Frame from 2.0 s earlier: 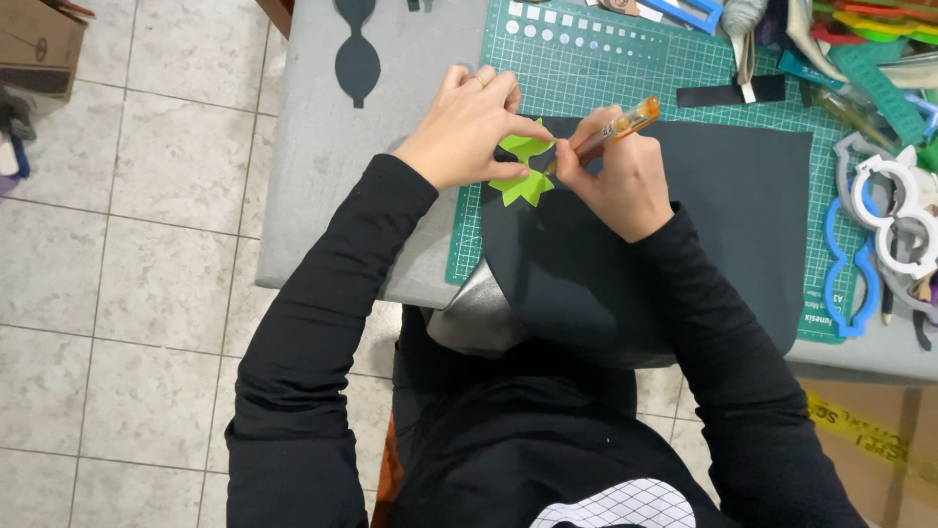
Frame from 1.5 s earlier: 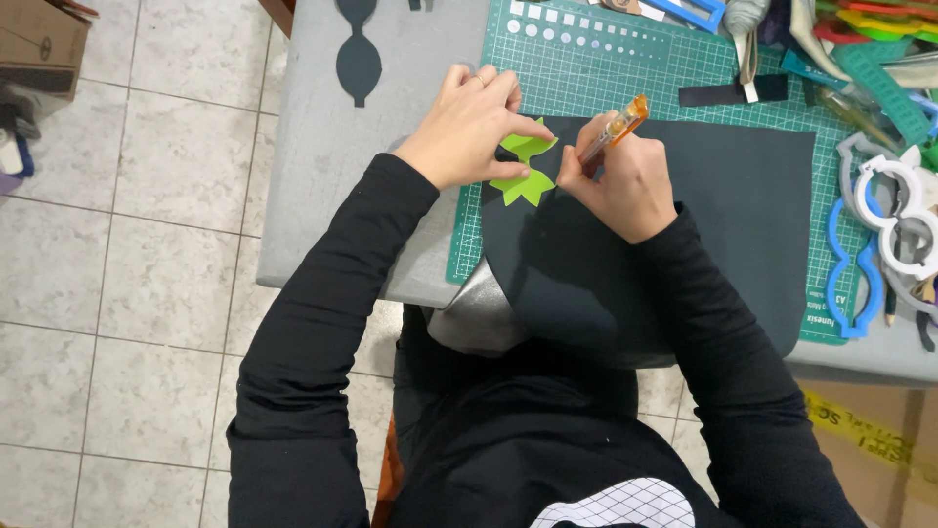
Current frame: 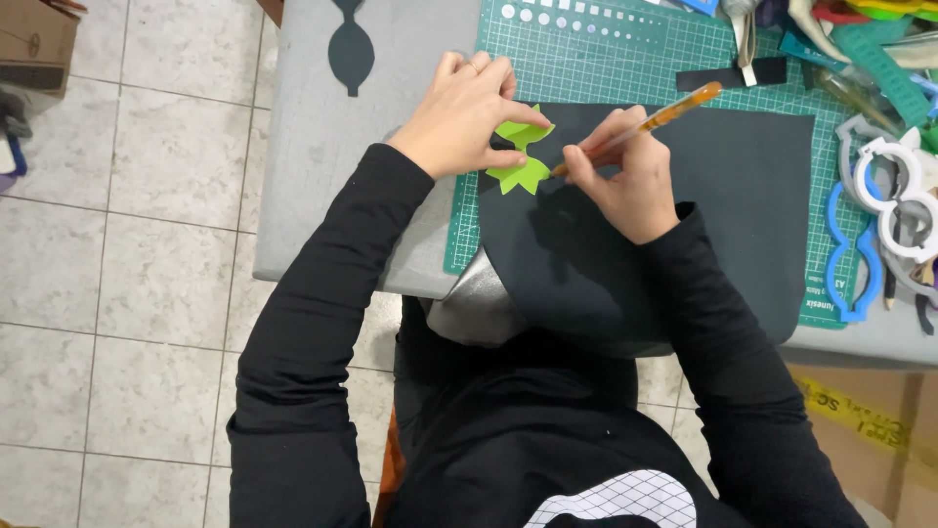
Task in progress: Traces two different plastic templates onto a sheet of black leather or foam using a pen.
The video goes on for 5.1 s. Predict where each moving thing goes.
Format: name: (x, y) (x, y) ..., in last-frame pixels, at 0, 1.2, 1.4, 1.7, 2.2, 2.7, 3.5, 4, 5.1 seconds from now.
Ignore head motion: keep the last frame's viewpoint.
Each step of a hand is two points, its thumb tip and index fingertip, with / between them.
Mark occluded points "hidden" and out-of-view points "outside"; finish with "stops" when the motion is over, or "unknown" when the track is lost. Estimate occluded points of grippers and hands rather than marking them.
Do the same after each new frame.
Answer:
orange and clear pen: (633, 131) (619, 129) (612, 130) (609, 136) (613, 129) (605, 135) (596, 139) (599, 137) (568, 138)
orange pen cap: (692, 100) (667, 99) (657, 102) (650, 106) (656, 98) (644, 105) (638, 120) (636, 109) (597, 113)
right hand: (569, 150)/(599, 142) (560, 148)/(584, 145) (554, 153)/(575, 151) (549, 161)/(569, 160) (553, 153)/(575, 152) (544, 167)/(567, 161) (535, 165)/(557, 153) (541, 167)/(562, 159) (509, 171)/(532, 163)

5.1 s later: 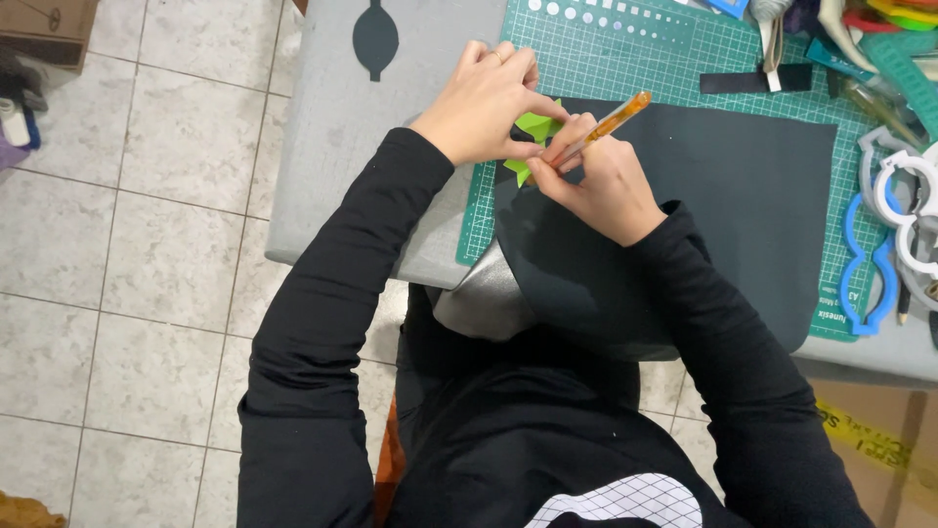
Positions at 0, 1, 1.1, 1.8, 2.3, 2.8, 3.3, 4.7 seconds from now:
lime green bow template: (535, 142) (534, 142) (533, 143) (531, 140) (531, 140) (532, 140) (535, 144) (539, 161)
orange and clear pen: (594, 135) (593, 126) (592, 129) (588, 128) (589, 129) (586, 143) (617, 130) (700, 338)
orange pen cap: (626, 111) (625, 99) (622, 102) (620, 107) (623, 108) (623, 130) (661, 114) (720, 405)
left hand: (541, 154)/(561, 118) (542, 157)/(560, 117) (543, 156)/(559, 117) (541, 156)/(557, 118) (540, 158)/(560, 117) (547, 153)/(558, 117) (545, 155)/(563, 119) (523, 144)/(515, 107)
right hand: (532, 166)/(555, 158) (532, 161)/(554, 155) (529, 163)/(552, 156) (526, 155)/(548, 150) (527, 158)/(550, 151) (520, 164)/(544, 149) (543, 149)/(571, 135) (679, 296)/(706, 294)

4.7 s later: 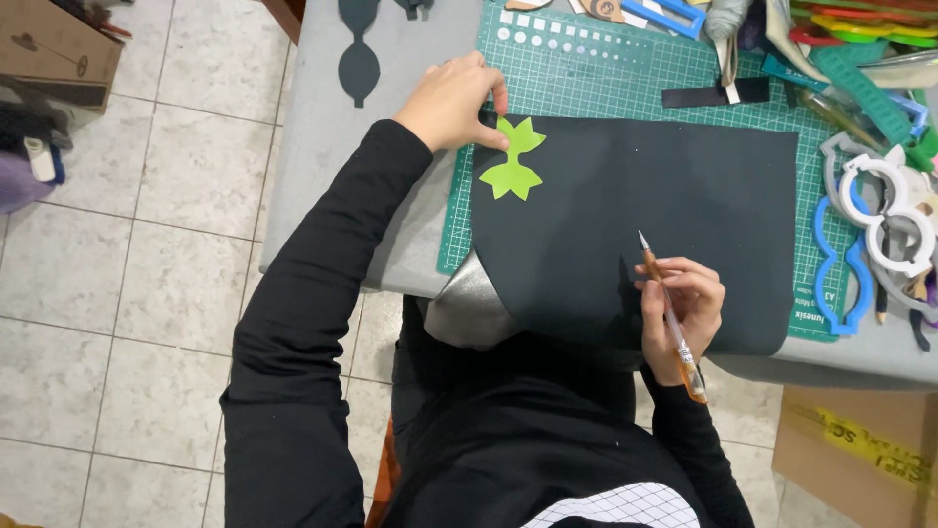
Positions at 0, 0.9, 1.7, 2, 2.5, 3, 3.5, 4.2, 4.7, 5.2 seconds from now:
lime green bow template: (513, 158) (837, 172) (888, 190) stops
orange and clear pen: (671, 318) (694, 351) (734, 338) (738, 317) (719, 317) (694, 327) (709, 326) (752, 101) (771, 110) (771, 110)
orange pen cap: (693, 381) (676, 408) (639, 349) (628, 366) (600, 310) (614, 320) (619, 307) (729, 206) (817, 126) (817, 126)
left hand: (502, 146)/(492, 112) (827, 138)/(833, 132) (639, 358)/(634, 334) (617, 367)/(603, 383) (610, 321)/(606, 324) (618, 336)/(616, 318) (606, 342)/(614, 295) (442, 333)/(434, 328) (460, 342)/(418, 303) (467, 327)/(434, 293)
right hand: (651, 279)/(674, 275) (686, 331)/(713, 336) (692, 284)/(710, 292) (718, 291)/(695, 279) (686, 308)/(707, 302) (635, 324)/(658, 313) (654, 310)/(674, 297) (765, 116)/(781, 111) (752, 198)/(772, 193) (837, 353)/(839, 354)

